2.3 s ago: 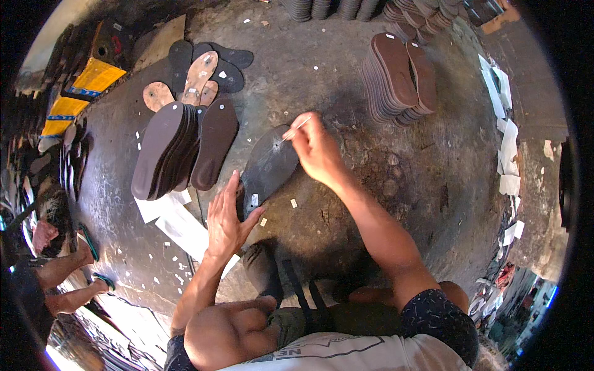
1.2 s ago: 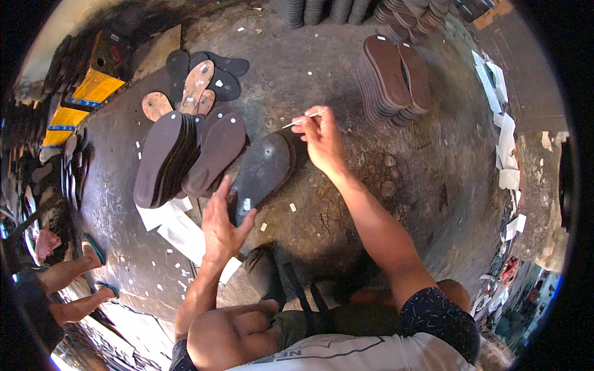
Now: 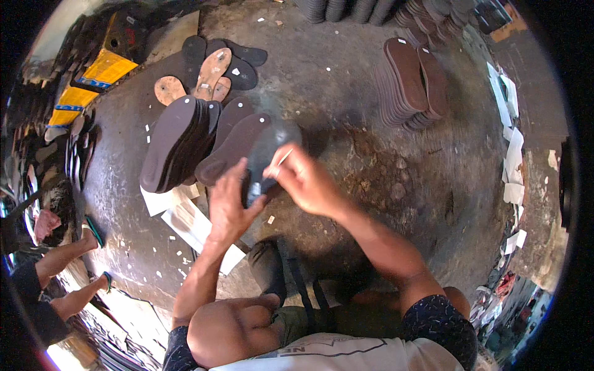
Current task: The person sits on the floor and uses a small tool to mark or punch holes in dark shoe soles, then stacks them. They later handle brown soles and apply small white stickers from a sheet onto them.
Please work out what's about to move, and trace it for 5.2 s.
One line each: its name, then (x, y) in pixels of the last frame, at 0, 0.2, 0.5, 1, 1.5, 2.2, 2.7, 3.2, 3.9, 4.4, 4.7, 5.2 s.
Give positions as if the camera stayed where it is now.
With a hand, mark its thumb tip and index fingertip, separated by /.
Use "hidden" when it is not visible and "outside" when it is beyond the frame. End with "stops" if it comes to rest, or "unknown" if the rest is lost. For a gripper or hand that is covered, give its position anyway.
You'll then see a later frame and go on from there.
dark sole template: (269, 160) (230, 140) (280, 163) (276, 169) (276, 156) (279, 165) (283, 157) (235, 136) (279, 166) (282, 157) (282, 152) (223, 123)
thin white marking tool: (281, 160) (326, 115) (314, 118) (296, 127) (273, 170) (312, 118) (256, 173) (300, 138) (311, 119) (312, 123) (312, 125) (313, 130)
left hand: (258, 199)/(241, 159) (231, 181)/(206, 145) (270, 202)/(246, 166) (271, 204)/(243, 165) (262, 197)/(239, 157) (269, 203)/(246, 167) (271, 202)/(240, 163) (232, 177)/(207, 142) (271, 203)/(250, 168) (270, 202)/(242, 164) (272, 202)/(245, 164) (218, 162)/(199, 133)
right hand: (273, 169)/(276, 165) (326, 114)/(328, 110) (314, 116)/(317, 112) (289, 131)/(292, 130) (270, 174)/(272, 169) (311, 115)/(314, 113) (258, 171)/(260, 166) (300, 137)/(301, 134) (310, 120)/(313, 116) (254, 175)/(256, 170) (259, 174)/(261, 168) (317, 127)/(318, 124)

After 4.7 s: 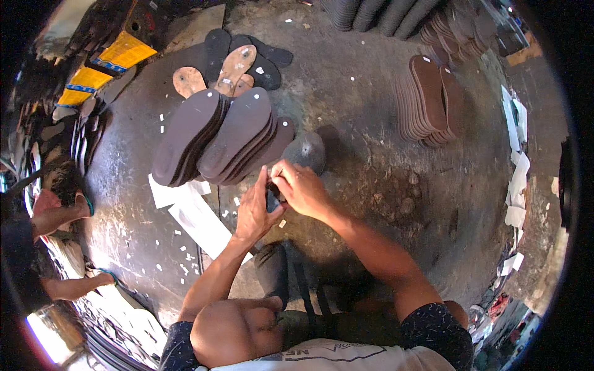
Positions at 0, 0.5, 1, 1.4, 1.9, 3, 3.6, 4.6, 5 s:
dark sole template: (299, 158) (243, 122) (297, 169) (293, 173) (297, 165) (289, 173) (293, 173) (295, 163) (258, 135)
thin white marking tool: (333, 134) (335, 139) (327, 133) (313, 139) hidden (335, 130) (313, 145) (282, 186) (352, 131)
left hand: (284, 207)/(261, 166) (235, 161)/(218, 130) (284, 206)/(271, 174) (282, 209)/(263, 172) (278, 206)/(271, 173) (275, 206)/(262, 173) (284, 203)/(267, 171) (277, 201)/(268, 168) (244, 170)/(234, 139)
right hand: (276, 177)/(278, 172) (339, 137)/(340, 133) (330, 128)/(333, 125) (313, 139)/(316, 137) (277, 201)/(280, 197) (335, 129)/(338, 125) (316, 144)/(317, 143) (280, 185)/(283, 182) (352, 130)/(354, 126)

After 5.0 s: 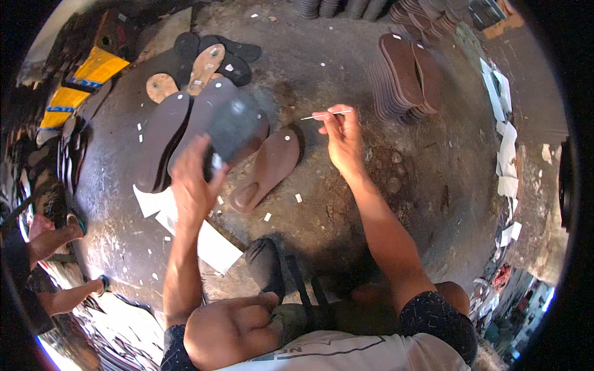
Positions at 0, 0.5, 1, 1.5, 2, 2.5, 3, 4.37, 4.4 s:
dark sole template: (230, 130) (272, 162) (270, 165) (274, 159) (250, 139) (274, 164) (272, 165) (289, 227) (289, 227)
thin white marking tool: (326, 115) (300, 121) (286, 131) (289, 132) (294, 133) (307, 120) (295, 130) (330, 183) (330, 183)
left hand: (221, 167)/(206, 137) (263, 198)/(246, 168) (265, 197)/(242, 166) (264, 199)/(235, 165) (243, 184)/(224, 146) (263, 197)/(249, 169) (266, 197)/(247, 169) (227, 189)/(212, 143) (222, 179)/(205, 130)
right hand: (326, 114)/(328, 109) (300, 118)/(303, 116) (287, 130)/(288, 129) (250, 178)/(252, 173) (297, 133)/(299, 128) (305, 118)/(309, 114) (294, 129)/(297, 126) (328, 149)/(332, 143) (326, 138)/(329, 133)

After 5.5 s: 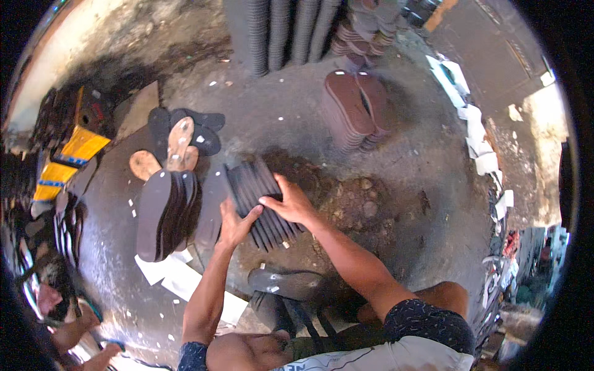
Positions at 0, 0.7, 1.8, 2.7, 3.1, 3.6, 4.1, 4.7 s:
stack of brown soles: (261, 202) (263, 175) (315, 111) stops
stack of brown soles: (167, 213) (167, 213) (167, 213) (167, 213) (176, 209) (226, 209) (207, 200) (242, 188)
left hand: (259, 211)/(233, 192) (249, 185)/(227, 175) (221, 227)/(200, 200) (103, 204)/(114, 198) (159, 203)/(181, 204) (234, 217)/(190, 203) (228, 233)/(184, 211) (220, 192)/(222, 195)
right hand: (262, 200)/(276, 174) (270, 180)/(284, 158) (334, 173)/(337, 167) (287, 131)/(292, 107) (179, 230)/(178, 210) (240, 209)/(251, 181) (245, 217)/(250, 183) (243, 190)/(255, 173)

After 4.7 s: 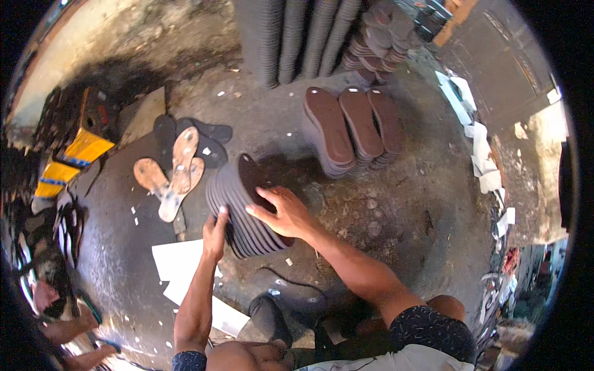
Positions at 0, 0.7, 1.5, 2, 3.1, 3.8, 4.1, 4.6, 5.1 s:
stack of brown soles: (249, 206) (289, 138) (355, 120) stops
loose pile of brown soles: hidden hidden hidden (64, 225) (64, 225) (64, 225) (64, 225) (91, 257) (136, 301)
brown sole: hidden hidden hidden hidden (49, 194) (74, 184) (54, 205) (81, 244) (132, 257)
left hand: (225, 207)/(226, 208) (257, 130)/(272, 132) (324, 140)/(307, 129) (274, 289)/(270, 272) (173, 327)/(166, 329) (69, 266)/(80, 277) (65, 245)/(82, 267) (96, 265)/(96, 279) (131, 300)/(114, 306)
right hand: (250, 209)/(262, 190) (407, 124)/(399, 125) (427, 146)/(423, 146) (303, 240)/(304, 229) (145, 112)/(140, 102) (102, 185)/(99, 176) (58, 197)/(62, 188) (95, 250)/(98, 228) (142, 251)/(153, 246)

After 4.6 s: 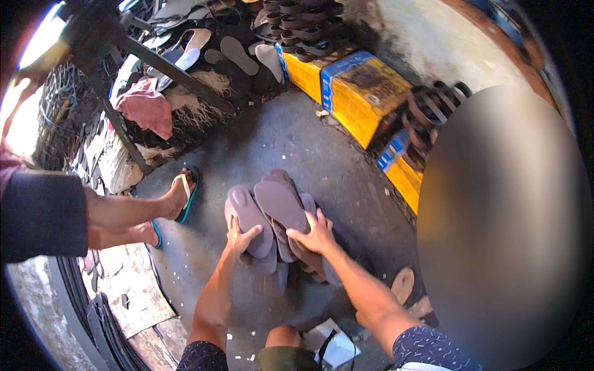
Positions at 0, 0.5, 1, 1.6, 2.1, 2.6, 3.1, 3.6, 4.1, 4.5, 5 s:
loose pile of brown soles: (274, 227) (278, 330) (287, 339) stops
brown sole: (281, 206) (319, 304) (369, 330) (397, 353) (376, 353) (376, 353) hidden hidden hidden hidden hidden
brown sole: hidden hidden (330, 358) outside outside outside outside hidden hidden hidden hidden
brown sole: hidden hidden hidden hidden hidden (287, 299) (378, 353) (377, 353) (377, 353) hidden hidden
brown sole: hidden hidden hidden hidden hidden hidden (279, 304) (261, 305) (393, 362) stops
brown sole: hidden hidden hidden hidden hidden (296, 318) (296, 318) (296, 318) (299, 317) (391, 361) (382, 352)
left hand: (260, 224)/(232, 209) (267, 311)/(240, 290) (313, 325)/(300, 313) (362, 355)/(365, 344) (335, 313)/(325, 303) (288, 315)/(279, 304) (305, 318)/(298, 303) (262, 328)/(257, 313) (309, 321)/(305, 303) (369, 367)/outside (299, 339)/(297, 328)
right hand: (288, 234)/(307, 210) (330, 310)/(334, 306) (368, 339)/(368, 329) (394, 365)/(400, 353) (395, 361)/(410, 358) (396, 365)/(410, 359) (382, 354)/(395, 346) (389, 363)/(399, 357) (398, 363)/(405, 355) (403, 364)/(418, 361) (408, 364)/(421, 359)

